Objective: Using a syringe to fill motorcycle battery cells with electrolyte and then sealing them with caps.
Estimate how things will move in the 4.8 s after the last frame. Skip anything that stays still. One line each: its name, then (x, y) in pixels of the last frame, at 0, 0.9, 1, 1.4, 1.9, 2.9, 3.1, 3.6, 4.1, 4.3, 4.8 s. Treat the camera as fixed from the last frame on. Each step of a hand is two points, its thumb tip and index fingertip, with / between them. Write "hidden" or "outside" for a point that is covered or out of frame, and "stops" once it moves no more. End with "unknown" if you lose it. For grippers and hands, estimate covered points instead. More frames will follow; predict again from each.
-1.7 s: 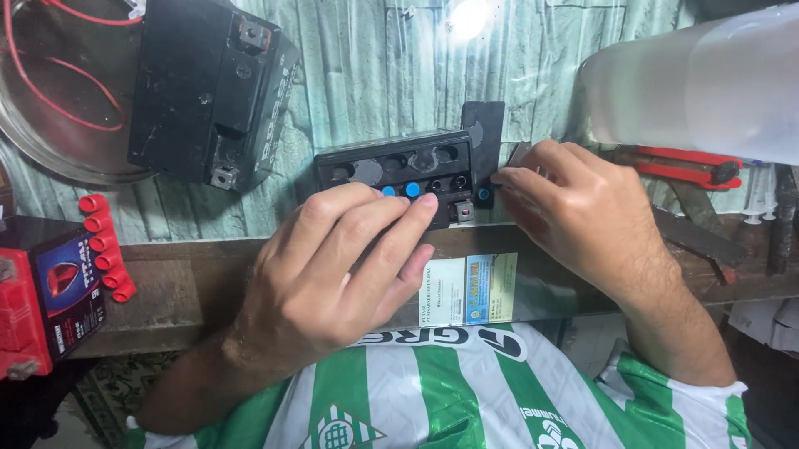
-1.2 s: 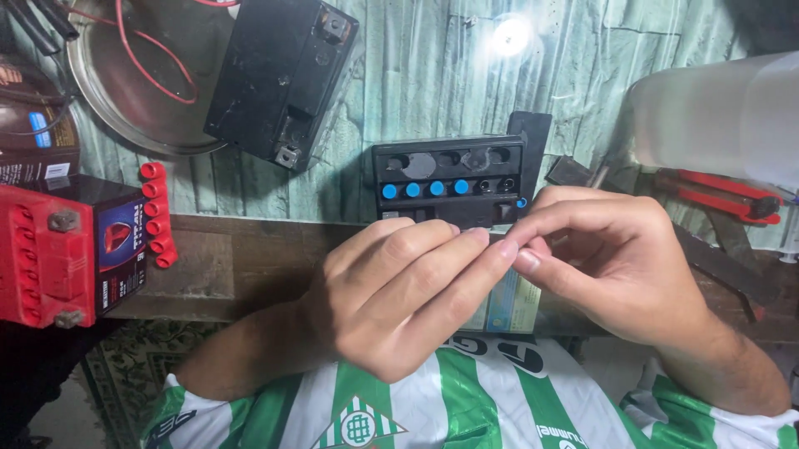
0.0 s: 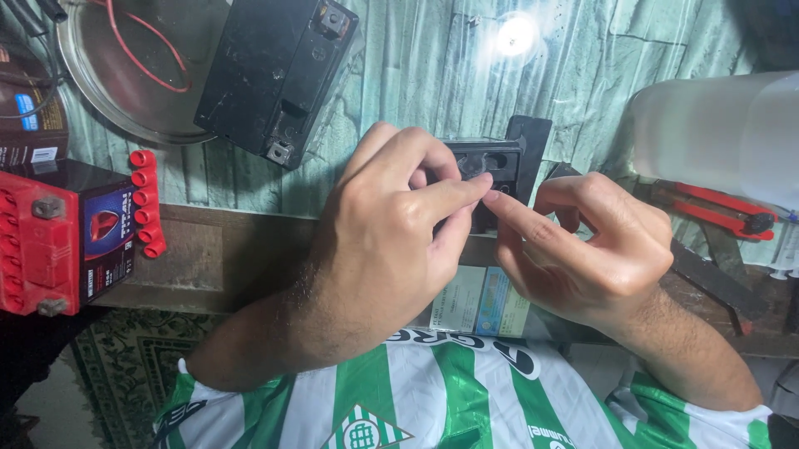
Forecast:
black motorcycle battery with blue cell caps: (459, 181) (459, 181) (459, 181) (459, 181) (459, 181) (459, 181) (459, 181) (459, 181) (459, 181) (459, 181) (444, 186)
small blue cell cap: (524, 207) (524, 207) (524, 207) (524, 207) (568, 226) hidden hidden hidden (507, 181) stops
left hand: (473, 181)/(484, 184) (466, 191)/(477, 191) (472, 194)/(478, 187) (492, 223)/(491, 187) (524, 250)/(527, 229) (504, 177)/(527, 171) (496, 187)/(521, 170) (485, 193)/(510, 177) (478, 223)/(456, 147) (465, 231)/(409, 135) (428, 220)/(384, 118)
right hand: (523, 202)/(498, 192) (505, 229)/(495, 190) (549, 210)/(538, 181) (530, 210)/(537, 193) (557, 222)/(569, 213) (533, 205)/(525, 188) (536, 201)/(521, 191) (534, 200)/(518, 193) (514, 236)/(510, 186) (518, 212)/(510, 193) (518, 221)/(514, 199)

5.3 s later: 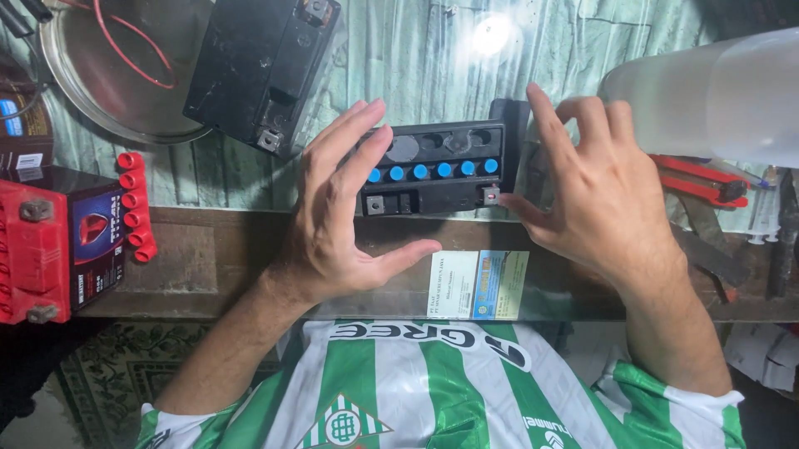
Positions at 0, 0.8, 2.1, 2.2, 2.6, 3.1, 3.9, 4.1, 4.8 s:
flat black battery cover with label: (511, 142) (536, 238) (431, 157) (430, 156) (429, 155) (431, 156) (429, 161) (430, 157) (427, 154)
left hand: (448, 243)/(382, 137) (466, 291)/(435, 223) (377, 175)/(371, 154) (373, 171)/(373, 155) (393, 169)/(386, 149) (377, 161)/(394, 119) (415, 142)/(407, 125) (429, 130)/(414, 132) (387, 121)/(413, 123)
right hand: (504, 203)/(532, 89) (524, 218)/(544, 219) (483, 175)/(494, 149) (485, 173)/(491, 153) (485, 161)/(494, 131) (480, 163)/(473, 107) (482, 139)/(473, 131) (481, 137)/(472, 131) (498, 122)/(485, 115)

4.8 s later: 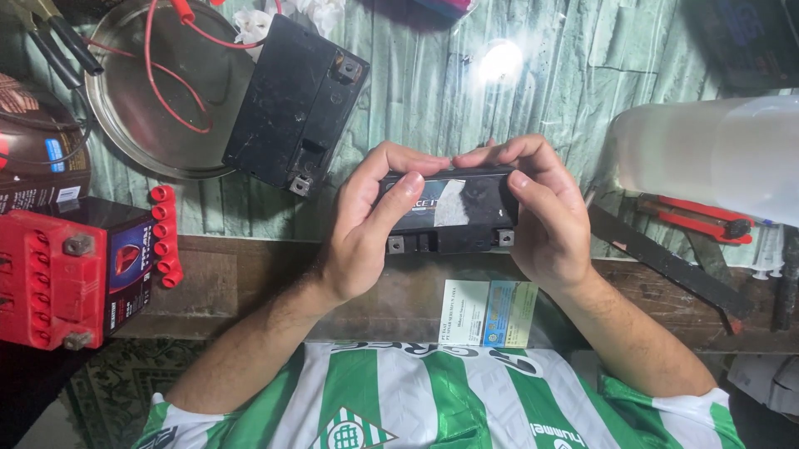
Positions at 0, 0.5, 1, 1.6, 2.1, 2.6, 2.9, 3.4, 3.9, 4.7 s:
black alligator clamp with lead: (49, 29) (49, 29) (49, 29) (49, 29) (49, 29) (49, 29) (49, 29) (27, 18) (4, 6) outside
black battery with yellow label: hidden hidden hidden hidden hidden hidden hidden hidden (30, 11) outside
left hand: (415, 176)/(438, 174) (402, 189)/(433, 171) (400, 212)/(428, 166) (399, 188)/(429, 169) (413, 182)/(428, 171) (411, 203)/(424, 172) (433, 283)/(425, 182) (281, 301)/(258, 267) (82, 111)/(33, 97) (97, 78)/(112, 100)
right hand: (517, 176)/(504, 167) (503, 207)/(506, 174) (524, 211)/(510, 170) (509, 185)/(485, 164) (500, 177)/(489, 172) (492, 199)/(489, 166) (482, 225)/(470, 212) (412, 240)/(413, 209) (124, 16)/outside outside

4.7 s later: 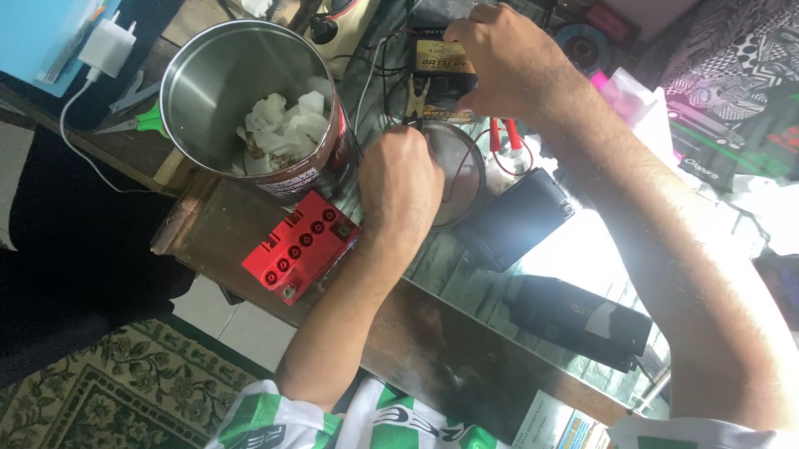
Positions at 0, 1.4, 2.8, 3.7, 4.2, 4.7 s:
black alligator clamp with lead: (416, 105) (404, 177) stops
red alligator clamp with lead: (503, 130) (495, 123) (442, 174) hidden hidden (447, 167)
black battery with yellow label: (447, 69) (449, 76) (445, 61) (260, 271) (70, 312) (161, 246)
left hand: (414, 149)/(411, 161) (520, 140)/(489, 169) (464, 168)/(414, 185) (267, 346)/(106, 223) (144, 324)/(36, 291) (190, 270)/(113, 252)
right hand: (461, 110)/(456, 35) (456, 112)/(461, 53) (454, 98)/(488, 48) (389, 246)/(382, 198) (144, 316)/outside (399, 188)/(372, 104)

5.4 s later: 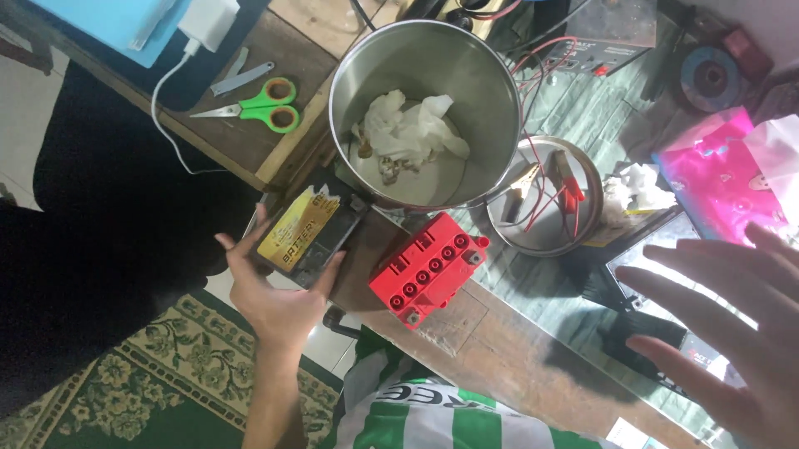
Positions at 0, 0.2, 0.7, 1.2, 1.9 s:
black motorcycle battery with blue cell caps: (674, 349) (674, 349) (671, 357) (666, 356) (739, 382)
flat black battery cover with label: (703, 354) (703, 354) (704, 360) (696, 357) (792, 399)
black battery with yellow label: (308, 232) (305, 231) (360, 223) hidden hidden
large open tin can with tissues: (426, 116) (426, 116) (426, 116) (438, 129) (432, 119)
left hand: (340, 253)/(264, 228) (344, 252)/(260, 224) (406, 232)/(372, 169) (376, 196)/(395, 207) (417, 204)/(401, 195)
right hand: (637, 350)/(630, 270) (653, 390)/(672, 284) (673, 403)/(700, 324) (660, 387)/(686, 328) (730, 413)/(762, 346)

